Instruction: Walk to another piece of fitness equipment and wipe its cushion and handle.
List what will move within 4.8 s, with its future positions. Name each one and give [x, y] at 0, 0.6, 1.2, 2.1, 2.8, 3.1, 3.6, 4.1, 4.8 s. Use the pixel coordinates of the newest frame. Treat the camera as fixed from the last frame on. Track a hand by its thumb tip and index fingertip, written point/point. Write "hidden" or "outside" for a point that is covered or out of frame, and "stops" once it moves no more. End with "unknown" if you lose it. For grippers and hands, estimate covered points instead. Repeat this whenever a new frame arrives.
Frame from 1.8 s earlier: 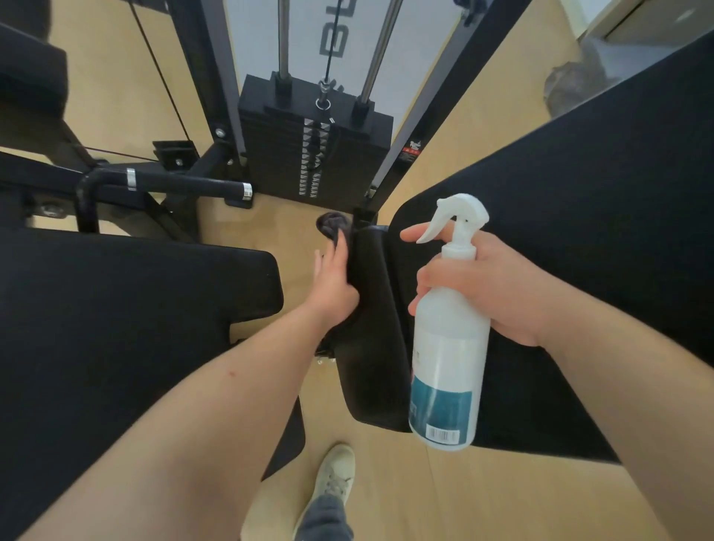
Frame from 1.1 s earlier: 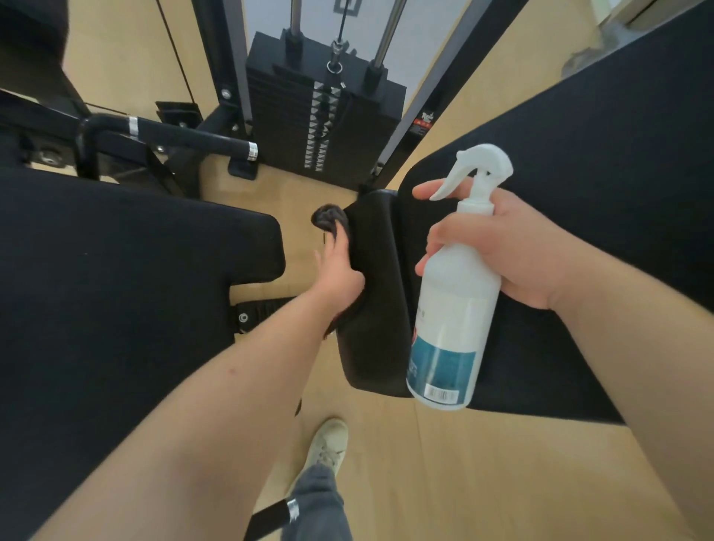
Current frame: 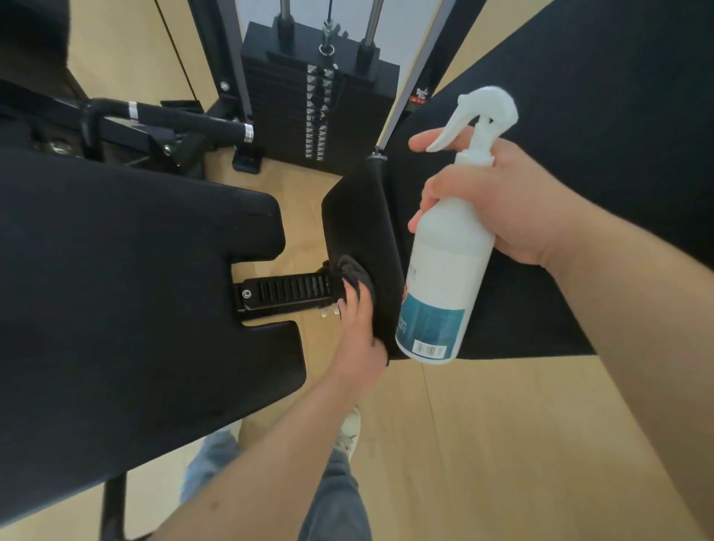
white spray bottle with teal label: [451, 240] [453, 248] [450, 268] [433, 306] [422, 301] [422, 296] [420, 293] [413, 286] [409, 284]
dark grey and pink cleaning cloth: [355, 277] [333, 311] [353, 259] [347, 255] [346, 259] [357, 245] [354, 242] [344, 251] [343, 251]
left hand: [374, 342]/[361, 272] [352, 341]/[326, 299] [376, 317]/[360, 250] [368, 294]/[370, 248] [358, 266]/[356, 255] [380, 269]/[378, 239] [373, 265]/[364, 230] [352, 269]/[339, 256] [375, 253]/[340, 237]
right hand: [426, 191]/[411, 142] [433, 197]/[416, 149] [425, 216]/[411, 167] [374, 246]/[381, 237] [370, 249]/[362, 231] [373, 250]/[363, 230] [374, 249]/[362, 223] [369, 243]/[357, 213] [371, 241]/[359, 210]

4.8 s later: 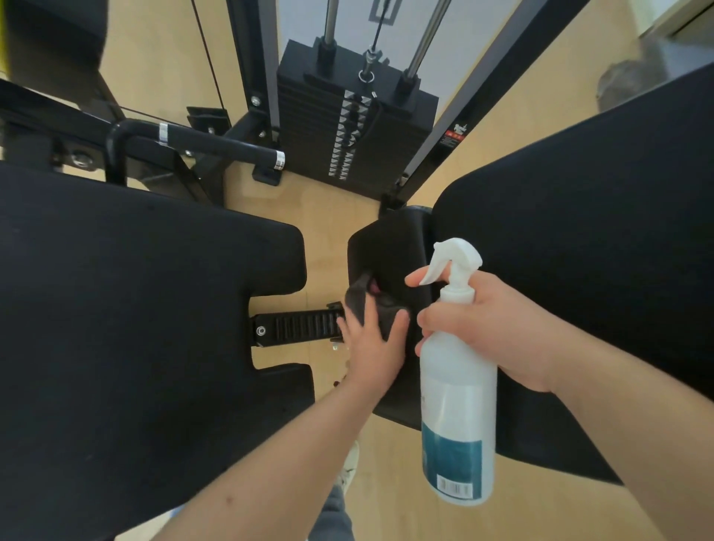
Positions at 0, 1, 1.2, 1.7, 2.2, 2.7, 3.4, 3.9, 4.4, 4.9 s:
white spray bottle with teal label: [457, 379] [458, 383] [456, 383] [454, 380] [455, 384] [465, 386] [488, 378] [488, 377] [494, 393] [533, 437]
dark grey and pink cleaning cloth: [370, 301] [359, 282] [362, 332] [357, 296] [358, 336] [371, 322] [355, 265] [359, 250] [367, 318] [346, 331]
left hand: [405, 309]/[367, 283] [381, 303]/[368, 287] [384, 333]/[364, 325] [376, 287]/[353, 281] [370, 324]/[344, 330] [400, 338]/[384, 323] [357, 277]/[349, 272] [364, 255]/[349, 263] [373, 295]/[367, 299] [338, 337]/[335, 310]
right hand: [418, 324]/[403, 280] [416, 327]/[403, 283] [418, 327]/[404, 286] [415, 322]/[404, 279] [417, 326]/[405, 284] [429, 333]/[411, 287] [453, 314]/[442, 271] [449, 311]/[439, 265] [453, 319]/[445, 278] [477, 344]/[456, 280]

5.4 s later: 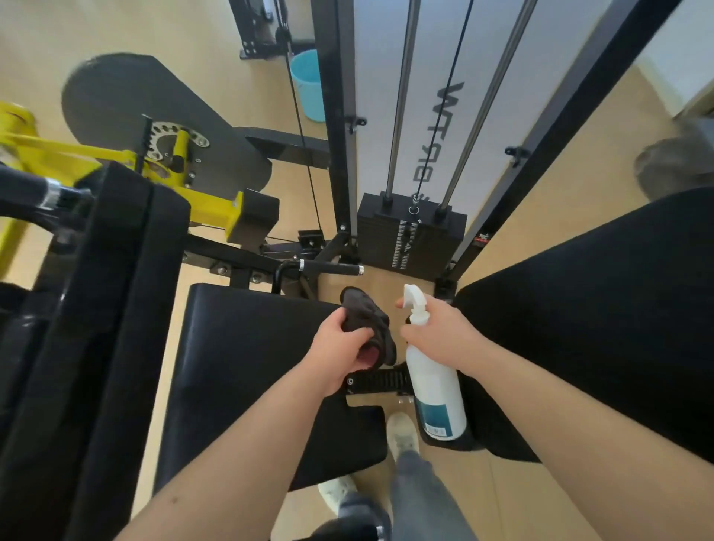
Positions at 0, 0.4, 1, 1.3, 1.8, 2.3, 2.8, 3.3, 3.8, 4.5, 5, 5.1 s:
white spray bottle with teal label: [431, 369] [397, 306] [357, 297] [373, 294] [382, 293] [384, 280] [378, 280] [380, 275] [382, 269] [380, 269] [372, 274] [369, 278]
dark grey and pink cleaning cloth: [366, 323] [332, 286] [297, 262] [312, 254] [331, 265] [348, 269] [319, 262] [320, 262] [341, 267] [335, 269] [343, 272] [343, 279]
left hand: [371, 332]/[364, 311] [334, 274]/[326, 276] [304, 268]/[285, 254] [318, 261]/[310, 240] [321, 272]/[320, 236] [354, 275]/[351, 267] [322, 276]/[323, 261] [319, 281]/[321, 255] [349, 280]/[356, 255] [361, 275]/[365, 265] [345, 275]/[344, 255] [339, 280]/[338, 258]
right hand: [401, 325]/[398, 300] [368, 278]/[363, 265] [331, 276]/[332, 267] [349, 268]/[352, 264] [360, 272]/[359, 266] [365, 259]/[367, 254] [361, 261]/[364, 258] [365, 255]/[366, 251] [368, 251]/[369, 245] [367, 253]/[368, 243] [350, 257]/[348, 248] [346, 262]/[344, 252]

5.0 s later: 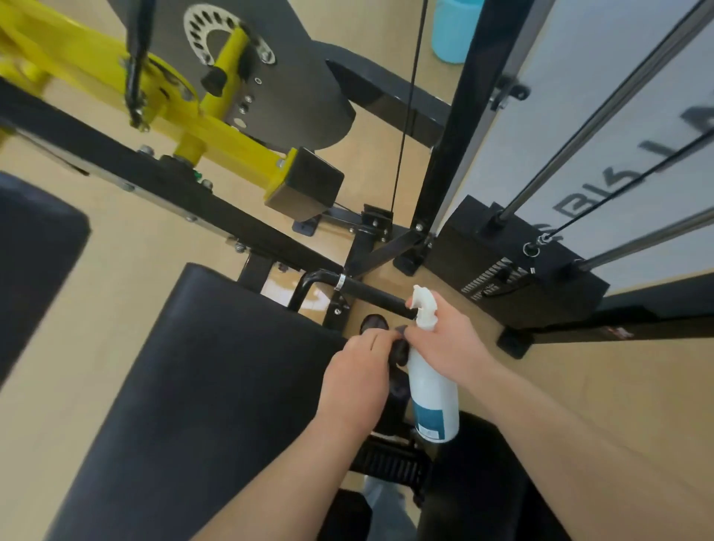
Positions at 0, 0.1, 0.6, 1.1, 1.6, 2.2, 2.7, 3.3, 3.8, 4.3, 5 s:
white spray bottle with teal label: [431, 370] [423, 385] outside outside outside outside outside outside outside outside outside
dark grey and pink cleaning cloth: [387, 346] [380, 368] [257, 510] outside outside outside outside outside outside outside outside
left hand: [389, 353]/[400, 319] [375, 368]/[387, 327] [239, 526]/[247, 466] outside outside outside outside outside outside outside outside
right hand: [407, 326]/[411, 308] [397, 341]/[401, 320] [282, 508]/[278, 465] outside outside outside outside outside outside outside outside

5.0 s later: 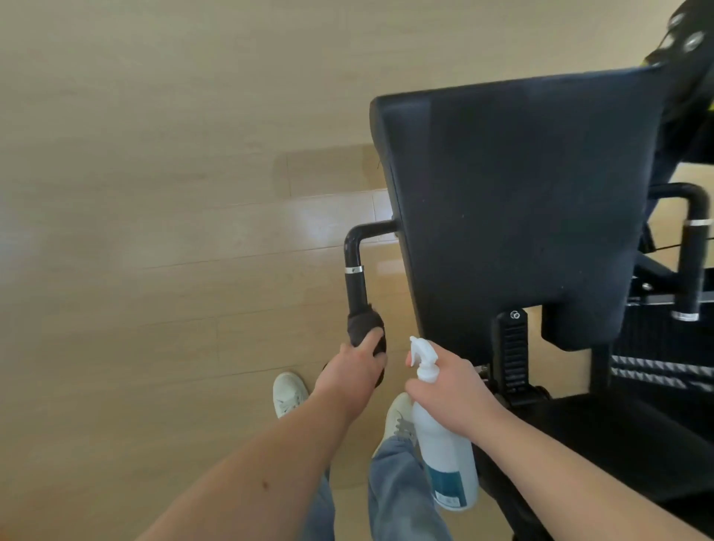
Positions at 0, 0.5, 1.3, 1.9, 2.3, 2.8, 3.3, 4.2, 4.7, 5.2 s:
white spray bottle with teal label: [441, 429] [459, 430] [459, 511] hidden hidden hidden hidden hidden hidden hidden
dark grey and pink cleaning cloth: [366, 335] [371, 337] [255, 226] hidden hidden hidden hidden hidden hidden hidden
left hand: [355, 376]/[379, 350] [376, 326]/[381, 307] [242, 71]/[283, 112] unknown
right hand: [408, 378]/[409, 365] [411, 356]/[415, 341] [387, 262]/[431, 178] unknown

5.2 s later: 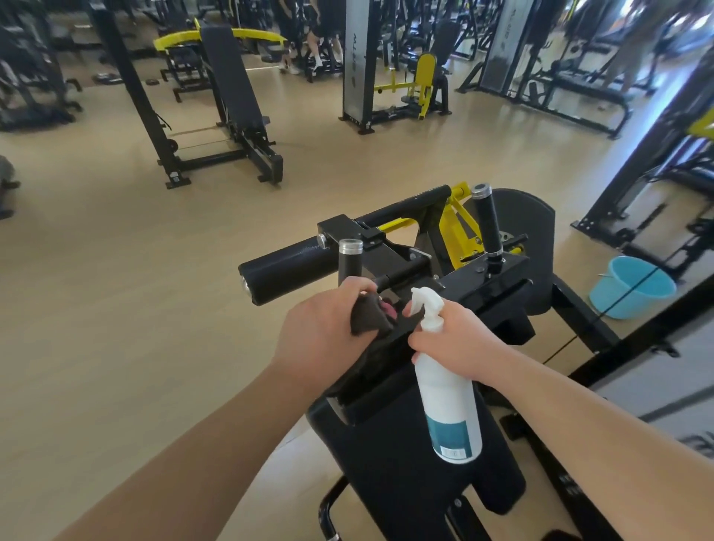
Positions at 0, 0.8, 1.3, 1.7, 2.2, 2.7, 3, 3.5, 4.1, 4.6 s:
white spray bottle with teal label: [444, 382] [545, 324] [552, 311] [570, 323] [576, 333] [562, 320] [550, 312] [553, 319] [563, 355] [586, 442]
dark grey and pink cleaning cloth: [374, 317] [477, 275] [487, 259] [499, 244] [503, 240] [492, 218] [501, 240] [493, 218] [523, 280] [527, 368]
left hand: [377, 315]/[373, 287] [496, 268]/[469, 221] [503, 249]/[454, 202] [506, 218]/[471, 196] [513, 220]/[502, 204] [500, 202]/[467, 177] [518, 225]/[502, 209] [494, 193]/[482, 183] [531, 258]/[531, 267] [514, 381]/[532, 361]
right hand: [412, 336]/[413, 329] [515, 276]/[524, 275] [528, 264]/[538, 268] [542, 278]/[554, 277] [546, 291]/[556, 293] [528, 281]/[535, 273] [521, 274]/[524, 264] [520, 280]/[523, 271] [530, 312]/[528, 299] [551, 384]/[560, 379]

